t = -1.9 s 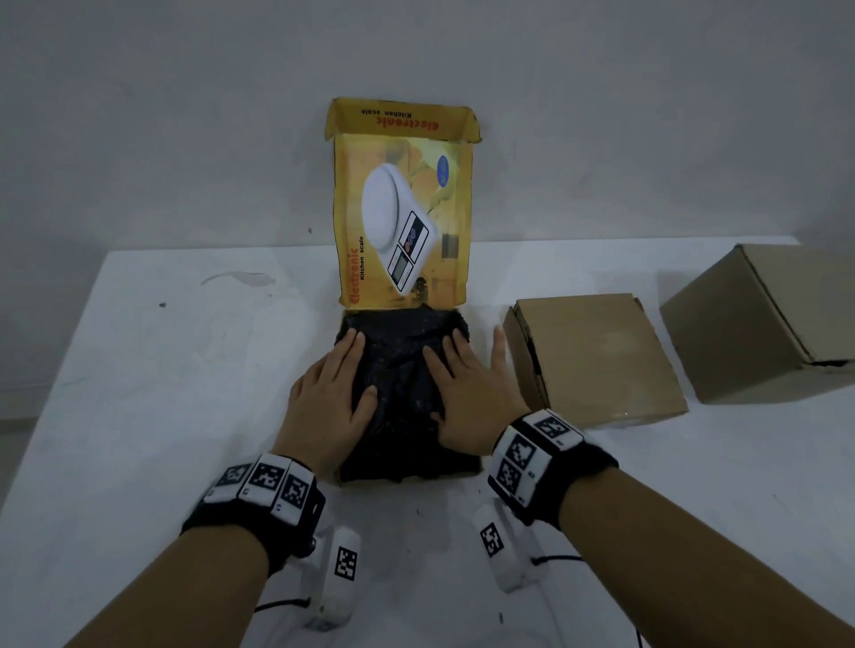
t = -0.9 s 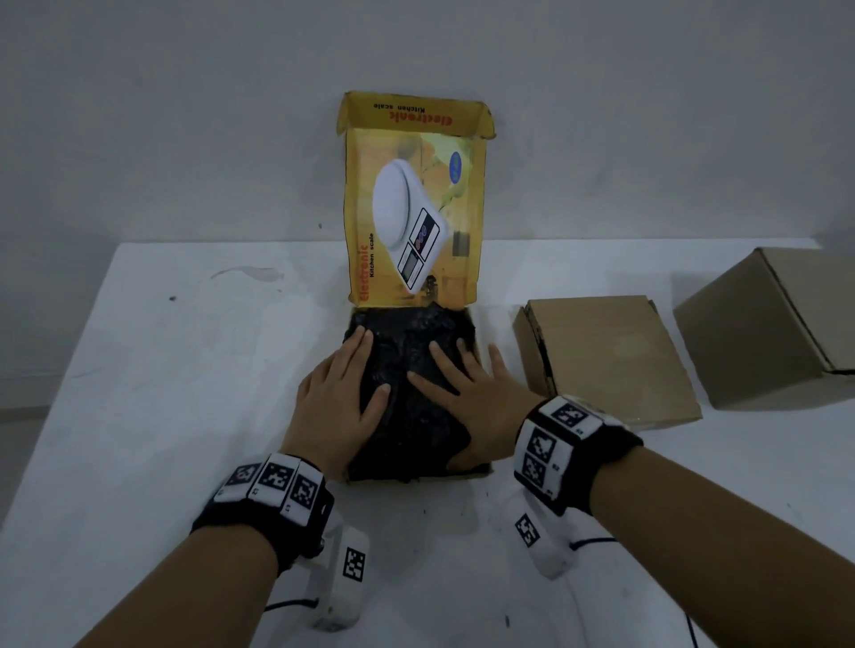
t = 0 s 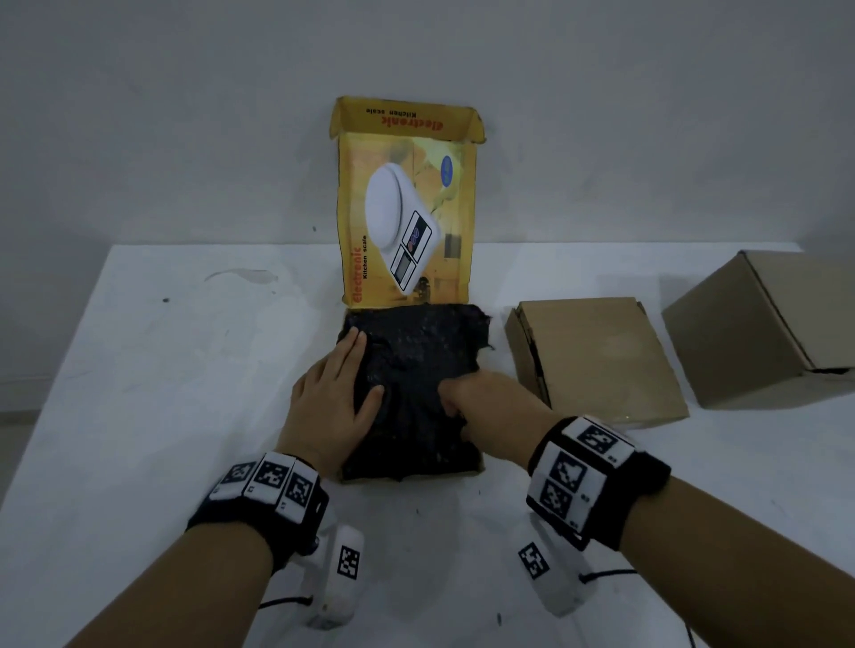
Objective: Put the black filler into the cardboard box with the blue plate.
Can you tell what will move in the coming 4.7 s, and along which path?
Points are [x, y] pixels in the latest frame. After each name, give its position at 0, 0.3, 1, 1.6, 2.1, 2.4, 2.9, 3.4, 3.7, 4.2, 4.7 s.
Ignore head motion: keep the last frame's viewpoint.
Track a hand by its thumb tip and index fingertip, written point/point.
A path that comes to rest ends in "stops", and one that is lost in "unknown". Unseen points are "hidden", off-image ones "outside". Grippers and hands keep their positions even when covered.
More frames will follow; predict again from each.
left hand: [381, 388]/[364, 333] [373, 379]/[364, 331] [389, 392]/[362, 333] [389, 392]/[363, 332] [390, 390]/[363, 332] [389, 390]/[362, 333] [386, 391]/[361, 333] [390, 389]/[363, 333] [386, 384]/[364, 332] [359, 473]/[365, 334] [384, 397]/[369, 335]
right hand: [465, 419]/[446, 398] [416, 394]/[425, 393] [434, 363]/[432, 330] [422, 326]/[462, 321] [402, 341]/[443, 333] [429, 338]/[427, 329] [435, 368]/[453, 340] [431, 396]/[425, 342] [394, 449]/[412, 349] [407, 466]/[411, 348] [436, 468]/[418, 351]

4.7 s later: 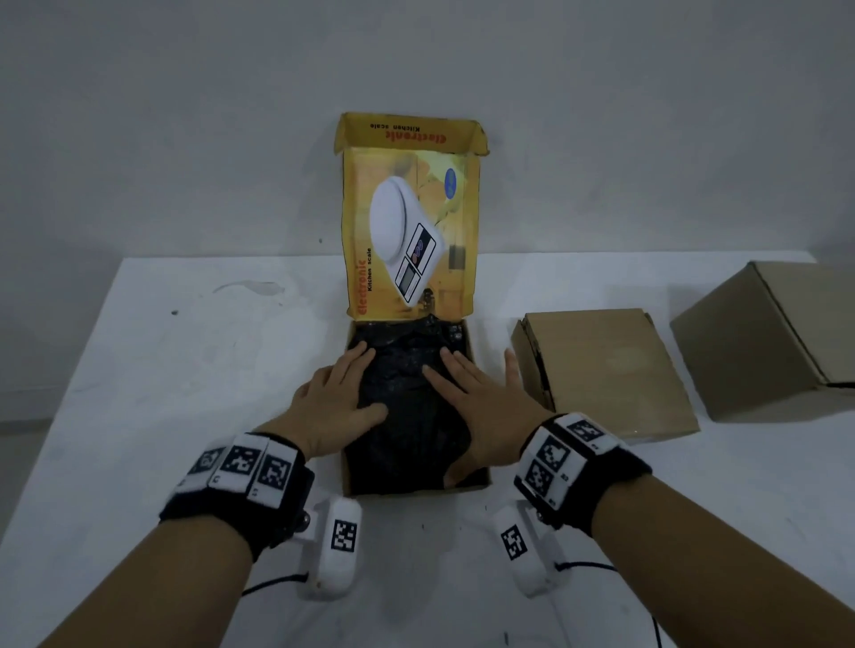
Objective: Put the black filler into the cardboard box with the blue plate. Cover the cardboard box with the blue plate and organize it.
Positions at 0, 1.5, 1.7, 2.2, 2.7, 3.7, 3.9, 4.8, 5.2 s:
cardboard box with yellow printed inner lid: [412, 307] [418, 368] [418, 367] [414, 351] [418, 377] [420, 407] [421, 413] [415, 417] [417, 404]
left hand: [389, 410]/[374, 347] [355, 358]/[327, 320] [361, 348]/[334, 327] [335, 341]/[337, 309] [319, 305]/[344, 304] [363, 393]/[372, 341] [369, 401]/[367, 343] [372, 400]/[354, 352] [367, 358]/[356, 333]
right hand: [441, 482]/[423, 364] [457, 347]/[464, 317] [455, 365]/[486, 335] [465, 352]/[478, 353] [466, 386]/[488, 383] [475, 395]/[486, 388] [473, 417]/[489, 395] [470, 409]/[474, 398] [482, 363]/[476, 360]

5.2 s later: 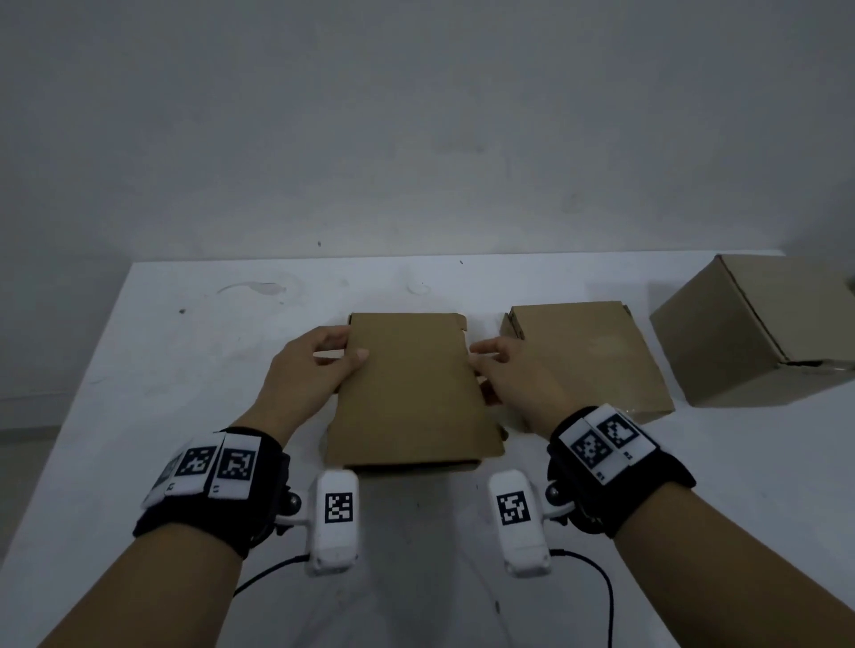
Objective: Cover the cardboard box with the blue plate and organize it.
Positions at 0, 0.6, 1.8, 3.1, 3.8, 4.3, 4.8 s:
cardboard box with yellow printed inner lid: [412, 389] [415, 365] [415, 398] [419, 404] [419, 403] [417, 396] [410, 389]
left hand: [364, 345]/[354, 324] [346, 264]/[360, 283] [371, 355]/[367, 329] [388, 379]/[367, 342] [411, 392]/[388, 344] [412, 395]/[389, 346] [333, 424]/[341, 434]
right hand: [471, 349]/[466, 348] [471, 313]/[465, 321] [461, 376]/[462, 385] [466, 411]/[481, 401] [479, 488]/[493, 467] [475, 469]/[489, 435] [415, 475]/[406, 390]

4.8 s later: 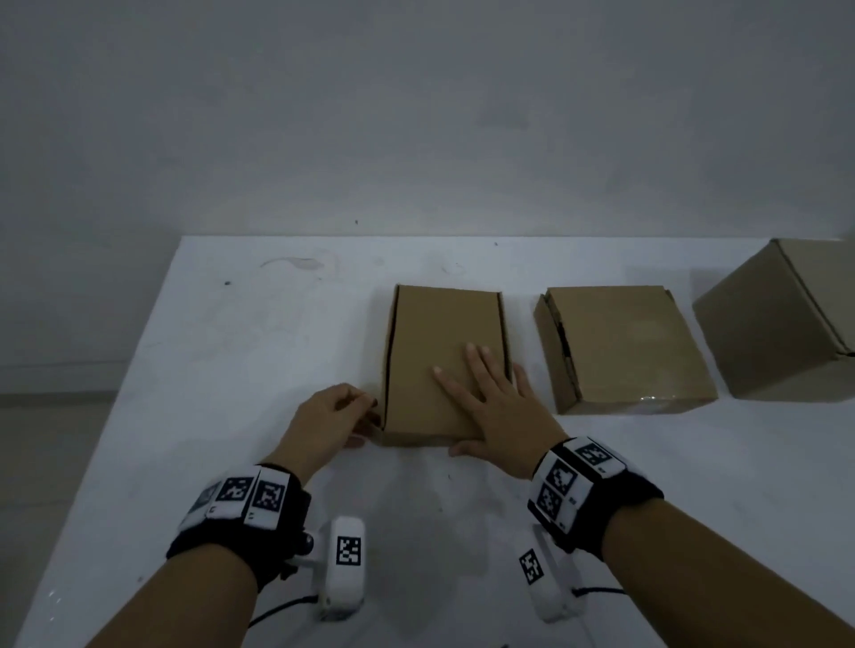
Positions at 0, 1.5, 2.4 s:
left hand: [368, 395]/[375, 405] [397, 454]/[397, 350] [418, 359]/[384, 319]
right hand: [446, 448]/[440, 365] [444, 452]/[440, 367] [450, 436]/[498, 334]

